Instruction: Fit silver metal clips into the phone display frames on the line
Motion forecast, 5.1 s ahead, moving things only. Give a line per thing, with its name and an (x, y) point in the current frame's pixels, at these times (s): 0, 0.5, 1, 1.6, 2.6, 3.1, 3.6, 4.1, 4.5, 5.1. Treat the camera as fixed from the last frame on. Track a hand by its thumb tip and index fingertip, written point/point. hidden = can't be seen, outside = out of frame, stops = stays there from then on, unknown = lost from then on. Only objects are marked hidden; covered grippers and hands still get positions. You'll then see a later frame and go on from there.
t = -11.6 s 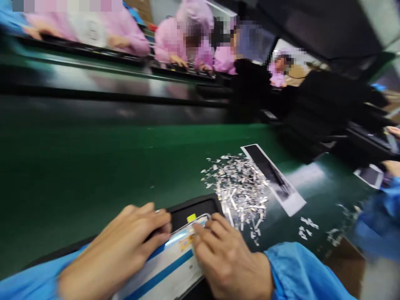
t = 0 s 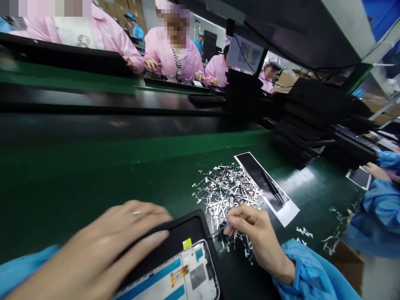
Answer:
black foam tray: (181, 242) (128, 285) stops
phone display frame: (175, 279) outside stops
silver metal clip: (221, 231) (231, 230) (225, 228) (228, 238) (187, 255) (189, 250) (189, 248) stops
left hand: (149, 239)/(168, 225) (243, 236)/(236, 255) (227, 232)/(225, 245) (229, 235)/(232, 250) (181, 246)/(184, 262) (178, 248)/(185, 258) (176, 248)/(185, 262) (171, 251)/(189, 259) (172, 250)/(190, 252) (172, 256)/(192, 249)
right hand: (229, 217)/(226, 224) (236, 231)/(229, 237) (229, 226)/(227, 236) (230, 234)/(232, 248) (202, 290)/(185, 280) (197, 285)/(188, 284) (198, 284)/(187, 282) (194, 279)/(188, 281) stops

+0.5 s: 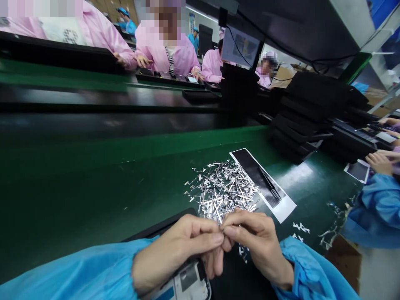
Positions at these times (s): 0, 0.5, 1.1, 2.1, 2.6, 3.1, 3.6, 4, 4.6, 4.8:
silver metal clip: (221, 229) (216, 227) (218, 238) (177, 257) (178, 251) (179, 249) (178, 249) stops
left hand: (232, 235)/(227, 255) (217, 231)/(217, 244) (218, 235)/(222, 250) (170, 247)/(173, 263) (166, 249)/(176, 259) (164, 250)/(175, 263) (158, 253)/(179, 260) (159, 252)/(180, 253) (159, 258)/(182, 250) (150, 254)/(179, 249)
right hand: (226, 231)/(219, 237) (220, 225)/(218, 235) (220, 234)/(223, 248) (188, 294)/(173, 282) (184, 289)/(177, 286) (185, 288)/(177, 284) (182, 282)/(177, 283) (181, 286)/(180, 283) (181, 284)/(180, 284) (181, 282)/(181, 282)

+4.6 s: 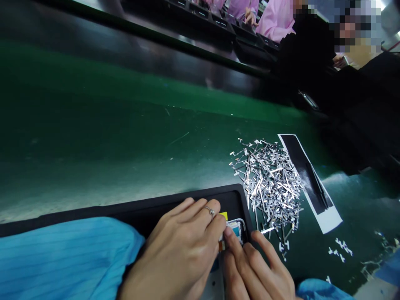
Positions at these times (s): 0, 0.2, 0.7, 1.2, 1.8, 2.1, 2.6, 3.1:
silver metal clip: (229, 224) (228, 224) (227, 225) (225, 225) (222, 225) (222, 226) (217, 227) (214, 227)
left hand: (214, 231)/(228, 226) (212, 229)/(226, 224) (220, 235)/(229, 221) (205, 234)/(222, 226) (200, 231)/(217, 236) (192, 241)/(220, 227) (197, 220)/(205, 228) (198, 220)/(197, 241)
right hand: (240, 273)/(226, 261) (239, 269)/(227, 259) (238, 262)/(229, 263) (233, 256)/(226, 262) (234, 264)/(222, 257) (237, 265)/(222, 254) (235, 261)/(222, 256) (233, 255)/(224, 258)

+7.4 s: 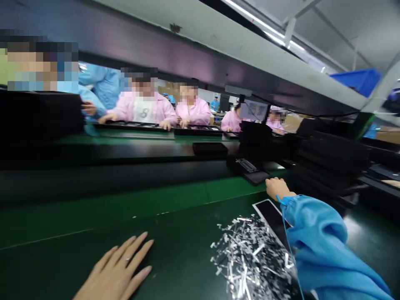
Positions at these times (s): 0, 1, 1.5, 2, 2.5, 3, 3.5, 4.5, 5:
black foam tray: (250, 172) (211, 203) outside outside outside stops
phone display frame: (246, 165) (203, 193) (132, 256) outside outside stops
silver metal clip: hidden hidden hidden hidden hidden hidden (256, 289) (267, 289) outside
left hand: (145, 272)/(153, 242) (177, 213)/(189, 215) (36, 289)/(71, 263) outside outside (248, 299)/(246, 294) (244, 284)/outside (261, 284)/(266, 299) (268, 297)/outside
right hand: (262, 186)/(265, 184) (200, 218)/(202, 225) outside outside outside (266, 290)/outside (265, 293)/outside (274, 291)/outside (281, 299)/outside

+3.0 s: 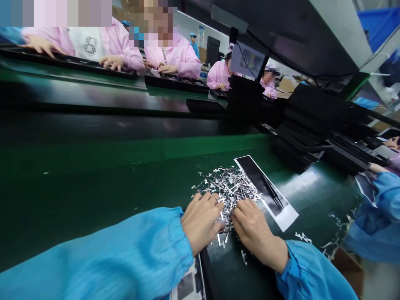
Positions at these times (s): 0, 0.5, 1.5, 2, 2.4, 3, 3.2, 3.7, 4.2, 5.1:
silver metal clip: hidden (227, 212) (235, 211) (239, 217) (241, 238) (170, 261) (173, 260) (180, 255) stops
left hand: (221, 219)/(220, 216) (218, 210)/(220, 219) (231, 208)/(233, 217) (234, 213)/(238, 226) (240, 234)/(240, 255) (171, 254)/(162, 278) (168, 250)/(165, 275) (167, 249)/(170, 272) (165, 249)/(169, 273) (160, 259)/(175, 267)
right hand: (235, 214)/(234, 223) (234, 214)/(231, 220) (241, 211)/(235, 219) (244, 215)/(243, 226) (246, 230)/(246, 244) (301, 250)/(301, 244) (271, 248)/(263, 237) outside/(179, 293) (192, 298)/outside (180, 293)/(178, 297)

